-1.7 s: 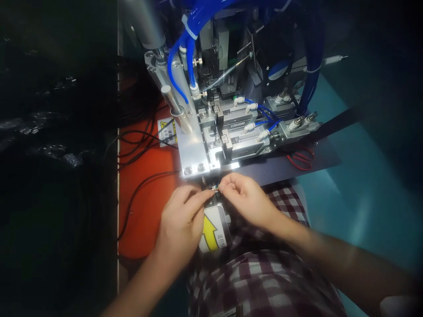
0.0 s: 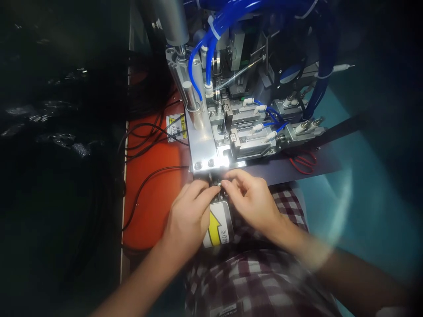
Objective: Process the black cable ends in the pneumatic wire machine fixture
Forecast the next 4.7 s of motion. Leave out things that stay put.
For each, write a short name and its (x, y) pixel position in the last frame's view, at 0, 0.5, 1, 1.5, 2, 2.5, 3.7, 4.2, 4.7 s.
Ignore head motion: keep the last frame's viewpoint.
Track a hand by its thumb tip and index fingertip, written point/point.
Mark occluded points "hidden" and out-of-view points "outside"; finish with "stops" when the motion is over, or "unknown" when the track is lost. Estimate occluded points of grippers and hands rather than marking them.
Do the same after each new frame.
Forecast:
black cable with stripped ends: (215, 187) (215, 187) (213, 187) (214, 188) (212, 185) (198, 191) (173, 170) (158, 170) (158, 170)
black cable with stripped ends: hidden hidden hidden hidden hidden hidden hidden (62, 277) (102, 297)
left hand: (207, 197)/(220, 190) (208, 196)/(220, 192) (204, 196)/(216, 191) (203, 197)/(214, 190) (196, 202)/(211, 190) (175, 202)/(182, 198) (162, 182)/(182, 167) (51, 291)/(64, 280) outside/(117, 289)
right hand: (226, 182)/(224, 182) (226, 183)/(227, 189) (225, 181)/(229, 193) (224, 183)/(230, 192) (223, 183)/(228, 191) (222, 184)/(230, 193) (248, 258)/(255, 258) (231, 288)/(241, 286) outside

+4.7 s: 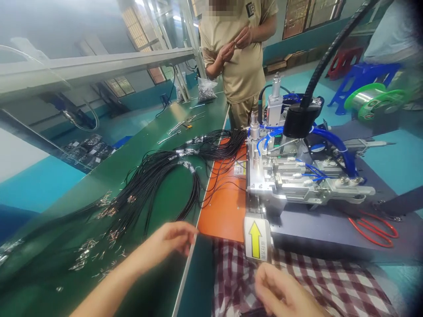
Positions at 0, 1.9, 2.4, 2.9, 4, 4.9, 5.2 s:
black cable with stripped ends: (197, 232) hidden hidden (265, 216) (259, 213) stops

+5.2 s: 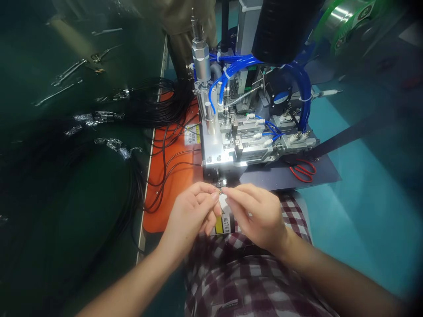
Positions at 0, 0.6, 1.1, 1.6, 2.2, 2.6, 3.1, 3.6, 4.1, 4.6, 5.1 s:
black cable with stripped ends: (217, 193) (220, 194) (219, 193) (219, 195) (219, 196) (224, 193) (228, 191) (226, 194) (228, 198) (222, 184) (221, 186)
left hand: (220, 192)/(217, 197) (222, 193)/(220, 197) (221, 193)/(218, 198) (221, 194)/(217, 197) (221, 196)/(217, 200) (224, 192)/(224, 200) (229, 190)/(226, 200) (227, 192)/(224, 202) (231, 201)/(227, 208) (222, 183)/(219, 194) (223, 183)/(219, 194)
right hand: (232, 201)/(223, 193) (230, 197)/(227, 193) (231, 200)/(224, 195) (229, 198)/(229, 197) (223, 197)/(229, 202) (230, 196)/(233, 201) (231, 191)/(235, 194) (230, 190)/(234, 196) (229, 192)/(232, 197) (230, 181)/(230, 185) (230, 186)/(228, 188)

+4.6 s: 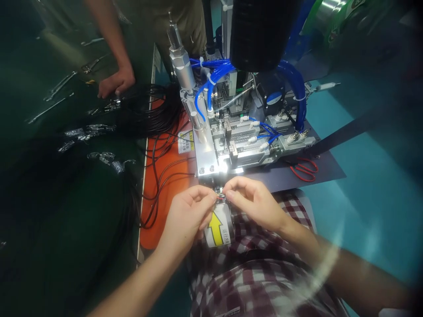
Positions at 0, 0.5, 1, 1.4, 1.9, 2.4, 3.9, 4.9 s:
left hand: (217, 194)/(216, 205) (219, 194)/(215, 205) (218, 195)/(217, 202) (216, 195)/(214, 203) (221, 199)/(217, 209) (220, 198)/(215, 208) (217, 197)/(215, 208) (207, 198)/(219, 191)
right hand: (225, 193)/(225, 196) (226, 197)/(224, 200) (228, 197)/(227, 201) (221, 195)/(222, 197) (220, 197)/(225, 203) (219, 200)/(224, 204) (222, 199)/(226, 205) (223, 184)/(229, 194)

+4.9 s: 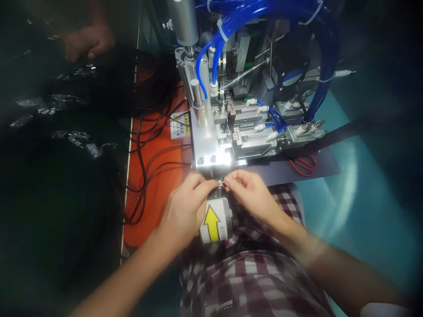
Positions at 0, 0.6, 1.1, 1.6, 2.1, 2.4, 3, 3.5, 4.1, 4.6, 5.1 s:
right hand: (223, 177)/(229, 188) (223, 178)/(228, 189) (226, 181)/(228, 187) (227, 180)/(229, 188) (224, 180)/(229, 189) (223, 181)/(227, 194) (229, 186)/(228, 193) (228, 182)/(230, 184) (227, 181)/(227, 186) (227, 181)/(230, 186) (223, 180)/(224, 184)

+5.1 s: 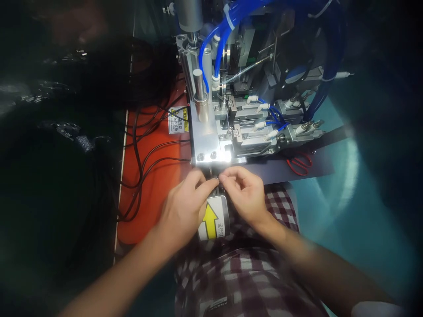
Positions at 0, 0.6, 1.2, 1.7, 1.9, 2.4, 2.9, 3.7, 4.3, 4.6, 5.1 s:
black cable with stripped ends: (217, 180) (216, 180) (217, 181) (199, 188) (198, 187) (167, 165) (167, 172) (152, 168) stops
black cable with stripped ends: hidden hidden hidden hidden hidden hidden hidden (55, 266) (83, 247) (126, 291) (186, 230)
left hand: (204, 188)/(216, 182) (205, 190)/(216, 183) (202, 190)/(213, 182) (184, 198)/(195, 186) (175, 195)/(186, 190) (172, 207)/(184, 185) (166, 187)/(182, 168) (65, 278)/(79, 263) (69, 257)/(94, 226) (87, 256)/(94, 218) (147, 250)/(159, 224)
right hand: (222, 178)/(223, 182) (225, 175)/(227, 187) (223, 174)/(228, 186) (224, 174)/(229, 186) (224, 175)/(229, 186) (224, 176)/(230, 187) (251, 207)/(250, 216) (241, 262)/(250, 264) outside outside (226, 250)/(222, 267)

